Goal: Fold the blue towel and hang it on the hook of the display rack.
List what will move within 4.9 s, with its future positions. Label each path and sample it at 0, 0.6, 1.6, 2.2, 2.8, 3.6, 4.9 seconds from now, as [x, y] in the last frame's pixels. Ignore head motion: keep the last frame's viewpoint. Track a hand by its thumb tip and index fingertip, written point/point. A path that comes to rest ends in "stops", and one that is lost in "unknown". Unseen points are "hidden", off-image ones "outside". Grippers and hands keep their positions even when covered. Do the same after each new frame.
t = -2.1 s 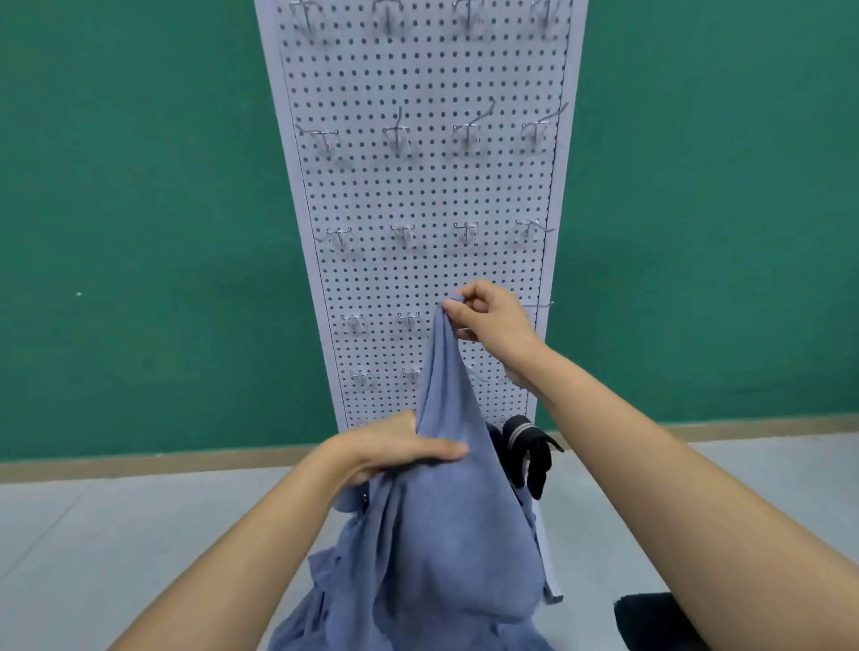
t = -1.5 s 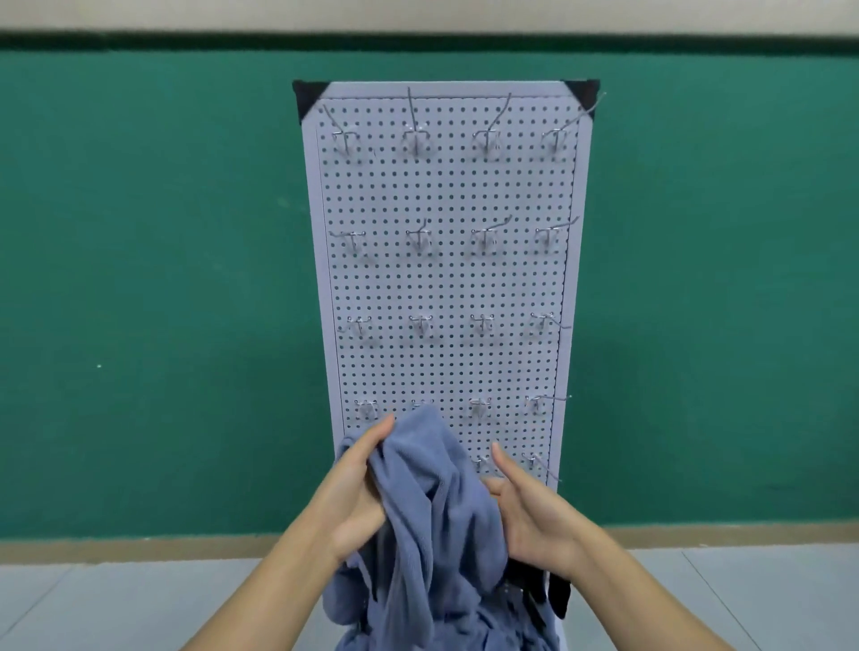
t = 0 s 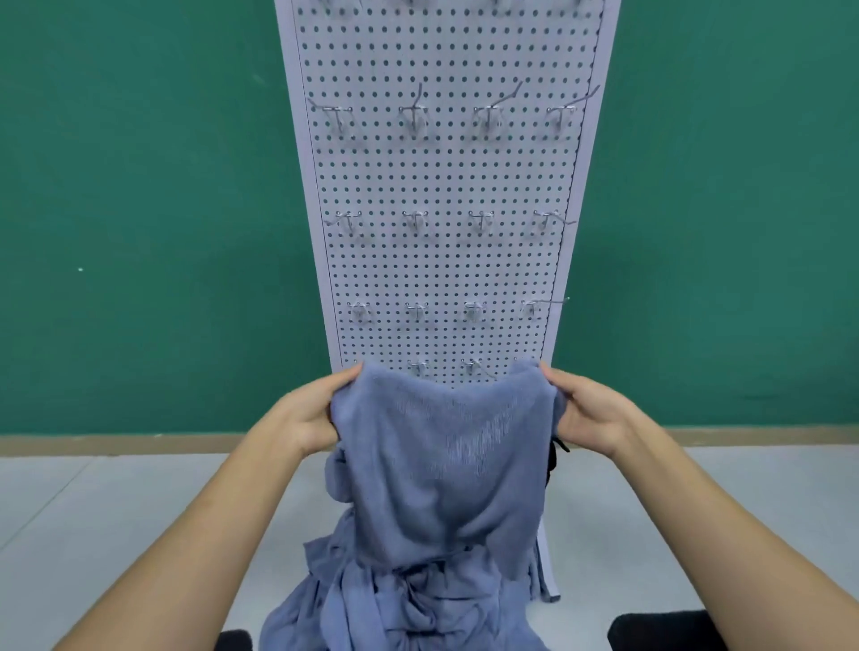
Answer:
blue towel: [447, 463] [449, 442] [450, 474] [463, 485] [426, 457] [466, 501] [494, 457]
left hand: [371, 368]/[386, 379] [343, 349]/[331, 343] [376, 363]/[383, 367] [444, 371]/[453, 378] [404, 358]/[423, 367] [446, 392]/[439, 398] [445, 393]/[444, 378]
right hand: [535, 360]/[513, 370] [567, 353]/[576, 347] [526, 366]/[527, 366] [475, 379]/[461, 365] [457, 418]/[486, 425] [476, 403]/[490, 409] [503, 374]/[509, 365]

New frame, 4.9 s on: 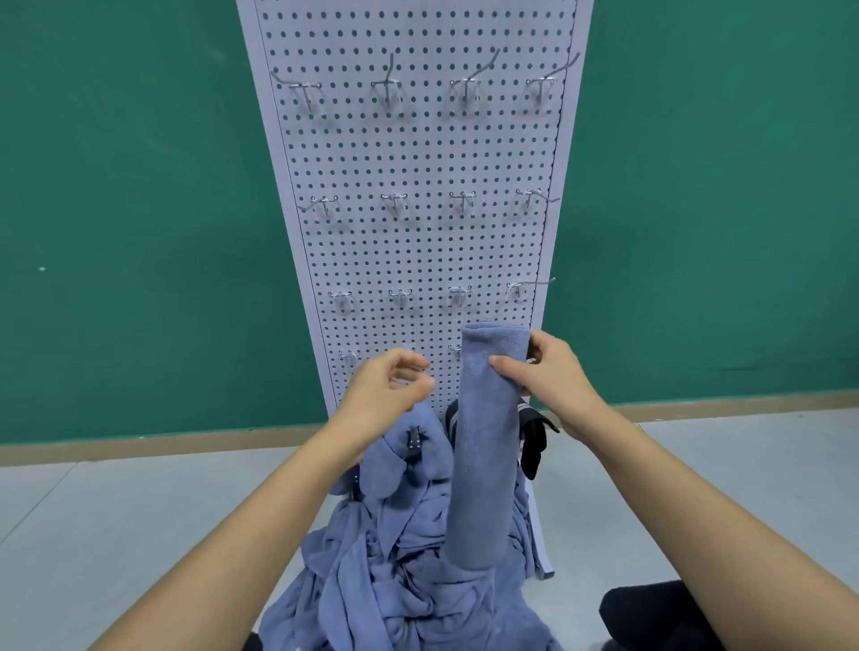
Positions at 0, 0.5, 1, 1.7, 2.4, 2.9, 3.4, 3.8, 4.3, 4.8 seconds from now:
blue towel: [485, 443] [494, 341] [429, 455] [562, 362] [543, 329] [545, 313] [534, 359] [523, 368] stops
left hand: [432, 380]/[431, 366] [498, 391]/[476, 367] [445, 397]/[441, 386] [524, 387]/[527, 373] [530, 343]/[521, 321] [515, 333]/[518, 312] [526, 384]/[498, 346] [446, 438]/[441, 437] [384, 560]/[386, 553] [386, 524]/[385, 536]
right hand: [491, 359]/[496, 349] [506, 266]/[516, 244] [484, 430]/[490, 391] [596, 364]/[575, 346] [563, 335]/[556, 321] [566, 323]/[557, 304] [552, 379]/[555, 346] [508, 456]/[506, 433] [426, 548]/[427, 536] [426, 532]/[424, 519]

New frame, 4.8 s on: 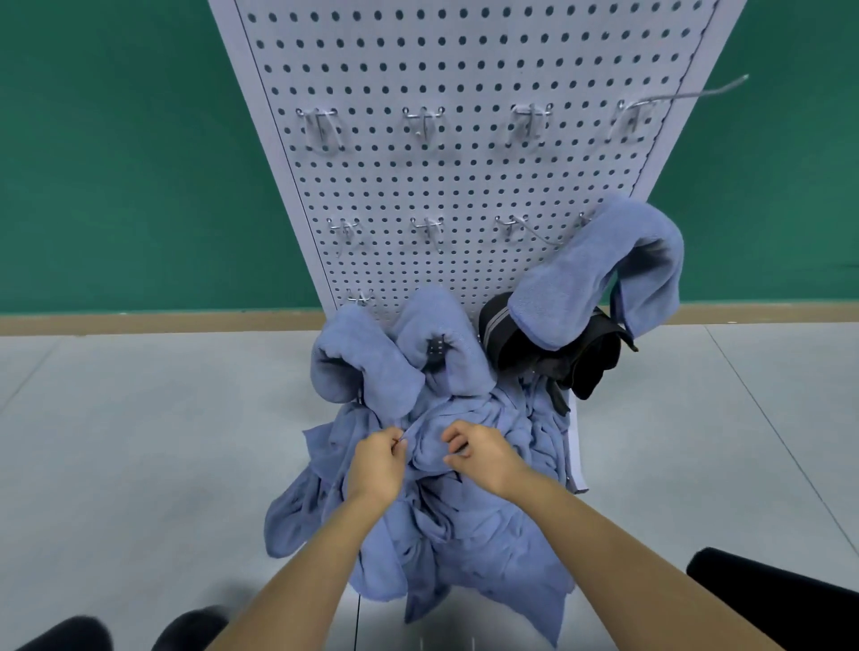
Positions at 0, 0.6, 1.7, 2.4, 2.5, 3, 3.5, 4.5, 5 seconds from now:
blue towel: [432, 440] [496, 436] [492, 503] [481, 489] [487, 495] [518, 365] [501, 448] [509, 390] [505, 356]
left hand: [398, 442]/[396, 459] [462, 330]/[471, 351] [308, 383]/[326, 319] [363, 385]/[379, 361] [392, 367]/[409, 352] [490, 166]/[526, 185] [543, 465]/[506, 403] [303, 218]/[316, 238] [297, 248]/[270, 228]
right hand: [446, 457]/[445, 440] [489, 380]/[507, 398] [504, 391]/[499, 406] [485, 382]/[481, 396] [484, 381]/[483, 397] [544, 319]/[568, 318] [608, 168]/[613, 170] [749, 202]/[708, 200] [738, 220]/[737, 225]

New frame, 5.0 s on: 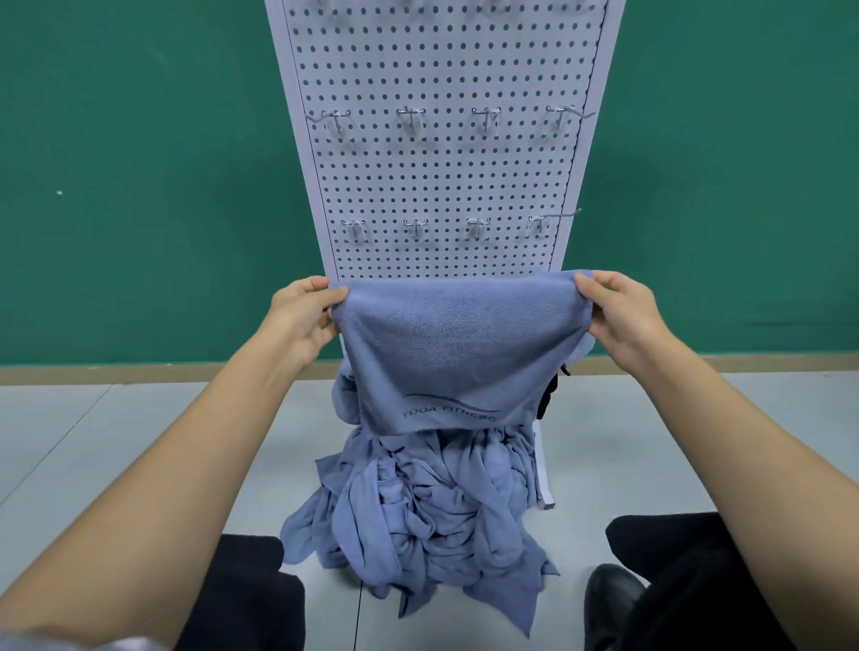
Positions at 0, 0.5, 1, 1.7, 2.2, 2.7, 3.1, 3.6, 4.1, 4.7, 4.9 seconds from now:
blue towel: [459, 352] [450, 374] [443, 354] [451, 379] [452, 379] [467, 401] [451, 386] [470, 390] [473, 317] [460, 362] [471, 377]
left hand: [347, 292]/[335, 281] [337, 316]/[352, 297] [326, 280]/[331, 284] [451, 294]/[452, 291] [424, 288]/[434, 293] [449, 323]/[432, 338] [478, 308]/[463, 301] [450, 313]/[450, 286] [503, 365]/[458, 316] [446, 345]/[445, 357] [475, 361]/[480, 370]
right hand: [573, 277]/[572, 279] [561, 317]/[559, 295] [559, 270]/[566, 290] [460, 296]/[446, 292] [476, 317]/[494, 326] [483, 323]/[502, 335] [485, 282]/[465, 297] [477, 321]/[472, 303] [471, 278]/[482, 255] [495, 351]/[512, 318] [485, 391]/[477, 338]

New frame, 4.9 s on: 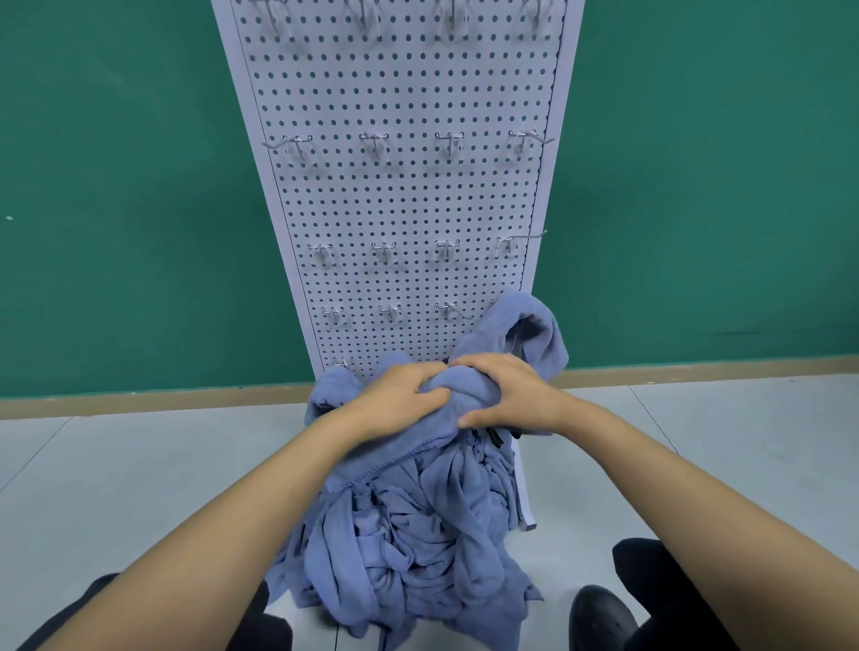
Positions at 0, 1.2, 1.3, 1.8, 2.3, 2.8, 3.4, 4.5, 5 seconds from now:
blue towel: [443, 403] [463, 254] [461, 249] [460, 274] [434, 309] stops
blue towel: hidden hidden hidden [460, 508] [460, 508] [458, 511] [448, 482] [399, 430] [420, 406]
left hand: [444, 388]/[449, 398] [429, 324]/[431, 319] [431, 319]/[435, 305] [447, 357]/[433, 320] [399, 507]/[400, 500] [456, 515]/[456, 517] [427, 386]/[429, 391] [383, 314]/[398, 321] [369, 308]/[373, 308]
right hand: [454, 420]/[446, 364] [463, 334]/[472, 323] [471, 326]/[475, 314] [466, 353]/[475, 318] [472, 505]/[475, 487] [460, 522]/[467, 520] [438, 407]/[445, 417] [406, 350]/[405, 389] [430, 344]/[410, 367]

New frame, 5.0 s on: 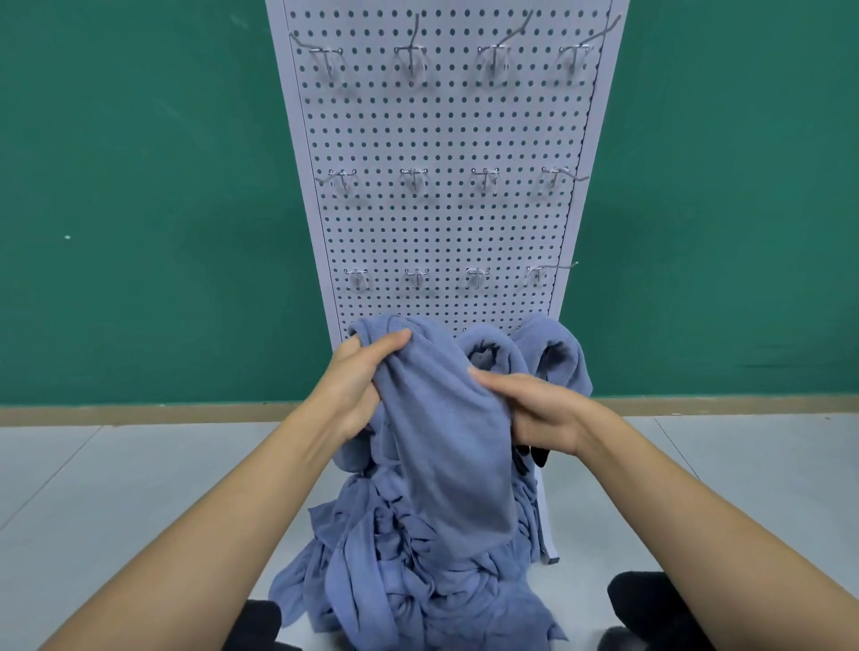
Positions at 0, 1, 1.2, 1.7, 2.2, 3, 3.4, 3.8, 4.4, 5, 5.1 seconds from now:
blue towel: [450, 430] [451, 422] [456, 417] [457, 442] [450, 432] [447, 453] [456, 452] [449, 446] [473, 453] [444, 470] [447, 470]
left hand: [409, 333]/[412, 333] [349, 338]/[339, 325] [346, 334]/[342, 328] [342, 344]/[333, 334] [348, 379]/[355, 354] [386, 338]/[386, 341] [449, 343]/[449, 349] [445, 353]/[456, 347] [449, 354]/[450, 365] [440, 367]/[430, 377] [450, 357]/[445, 367]
right hand: [467, 371]/[446, 392] [559, 345]/[565, 337] [567, 325]/[572, 317] [567, 352]/[568, 349] [566, 381]/[551, 354] [511, 345]/[515, 349] [462, 352]/[452, 357] [474, 380]/[479, 334] [480, 370]/[509, 369] [450, 384]/[470, 386] [450, 369]/[460, 378]

